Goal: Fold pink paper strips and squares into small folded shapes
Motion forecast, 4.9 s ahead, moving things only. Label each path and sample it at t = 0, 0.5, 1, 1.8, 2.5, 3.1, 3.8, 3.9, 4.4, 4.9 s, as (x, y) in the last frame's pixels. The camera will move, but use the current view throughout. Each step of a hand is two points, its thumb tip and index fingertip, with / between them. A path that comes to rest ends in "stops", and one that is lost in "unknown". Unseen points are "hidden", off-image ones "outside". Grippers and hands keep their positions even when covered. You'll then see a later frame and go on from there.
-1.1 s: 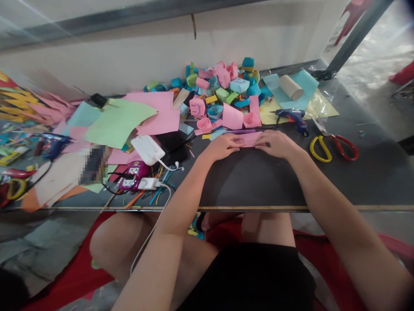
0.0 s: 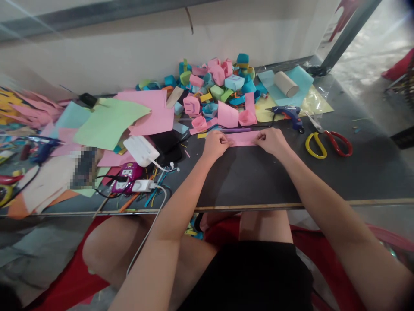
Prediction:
pink paper strip: (243, 138) (241, 137) (241, 138) (243, 159) (242, 150) (246, 145) (245, 145) (246, 144) (249, 143) (243, 143)
left hand: (233, 141)/(225, 145) (234, 158)/(234, 144) (236, 159)/(231, 142) (242, 153)/(247, 145) (239, 154)/(241, 151) (237, 149)/(237, 153) (235, 147)/(237, 145) (234, 148)/(238, 147) (238, 162)/(234, 146) (237, 148)/(233, 150)
right hand: (248, 139)/(255, 141) (250, 137)/(251, 135) (248, 156)/(245, 142) (216, 188)/(212, 168) (244, 151)/(239, 155) (251, 146)/(253, 148) (250, 141)/(257, 141) (251, 140)/(255, 138) (241, 160)/(234, 145) (252, 145)/(251, 146)

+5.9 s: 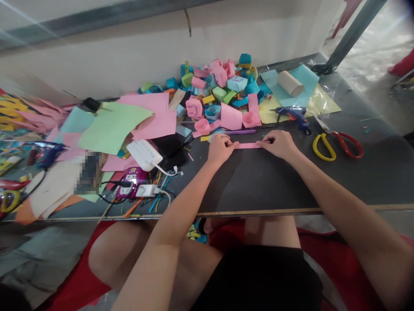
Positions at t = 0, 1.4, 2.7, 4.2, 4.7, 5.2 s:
left hand: (237, 142)/(231, 148) (235, 156)/(231, 143) (246, 140)/(241, 140) (242, 141)/(243, 140) (246, 132)/(245, 136) (236, 125)/(237, 131)
right hand: (256, 142)/(263, 146) (266, 156)/(261, 143) (247, 142)/(248, 144) (249, 141)/(247, 140) (242, 137)/(241, 141) (238, 145)/(238, 148)

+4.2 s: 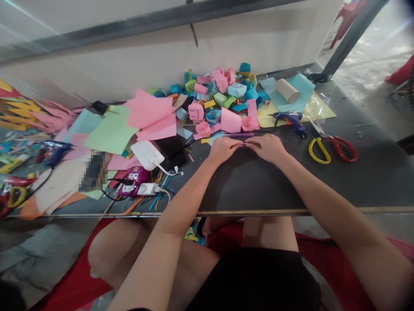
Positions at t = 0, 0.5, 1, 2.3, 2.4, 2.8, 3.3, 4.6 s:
left hand: (241, 144)/(242, 143) (245, 135)/(244, 139) (235, 128)/(236, 134) (242, 142)/(249, 140) (241, 142)/(248, 140) (239, 141)/(246, 139) (240, 140)/(244, 142) (246, 138)/(241, 144)
right hand: (247, 143)/(246, 143) (240, 139)/(240, 143) (236, 147)/(237, 150) (239, 142)/(240, 146) (239, 141)/(240, 145) (238, 148)/(238, 149) (237, 149)/(240, 153) (237, 155)/(237, 156)

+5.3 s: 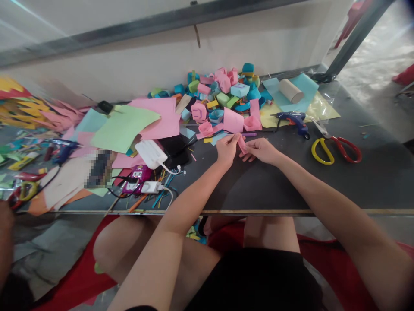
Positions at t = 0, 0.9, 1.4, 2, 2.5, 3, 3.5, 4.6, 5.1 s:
pink paper strip: (243, 145) (243, 145) (243, 143) (243, 143) (244, 142) (245, 144) (247, 139) (251, 140) (252, 139)
left hand: (240, 131)/(242, 138) (246, 131)/(245, 140) (248, 134)/(247, 139) (250, 135)/(246, 141) (251, 137)/(248, 142) (249, 136)/(249, 142) (248, 136)/(248, 139) (247, 148)/(252, 131) (247, 145)/(251, 133)
right hand: (238, 149)/(238, 152) (237, 149)/(241, 154) (238, 151)/(240, 153) (234, 153)/(241, 156) (235, 152)/(241, 157) (238, 153)/(242, 158) (242, 140)/(243, 150) (248, 131)/(244, 139) (250, 129)/(246, 140)

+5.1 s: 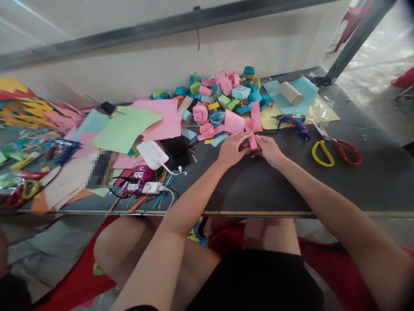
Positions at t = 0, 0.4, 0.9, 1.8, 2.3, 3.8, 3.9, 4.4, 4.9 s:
left hand: (247, 147)/(252, 135) (249, 145)/(251, 134) (249, 139)/(250, 136) stops
right hand: (251, 131)/(247, 142) (250, 131)/(248, 143) (245, 137)/(244, 142) (244, 143)/(242, 145) (248, 140)/(243, 142) (250, 137)/(247, 144) (250, 137)/(247, 145) (249, 139)/(244, 144) (250, 141)/(245, 144)

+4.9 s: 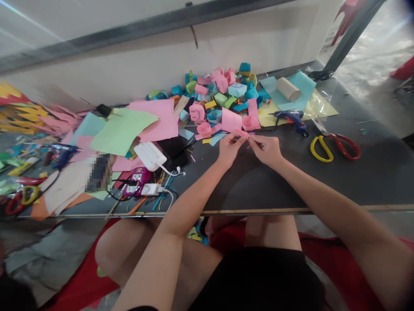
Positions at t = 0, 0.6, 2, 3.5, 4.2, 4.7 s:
pink paper strip: (245, 136) (245, 136) (246, 141) (247, 140) (254, 139) (252, 137)
left hand: (247, 134)/(246, 137) (247, 136)/(245, 140) (248, 137)/(245, 140) (245, 138)/(243, 140) (252, 142)/(255, 137) (248, 141)/(249, 131)

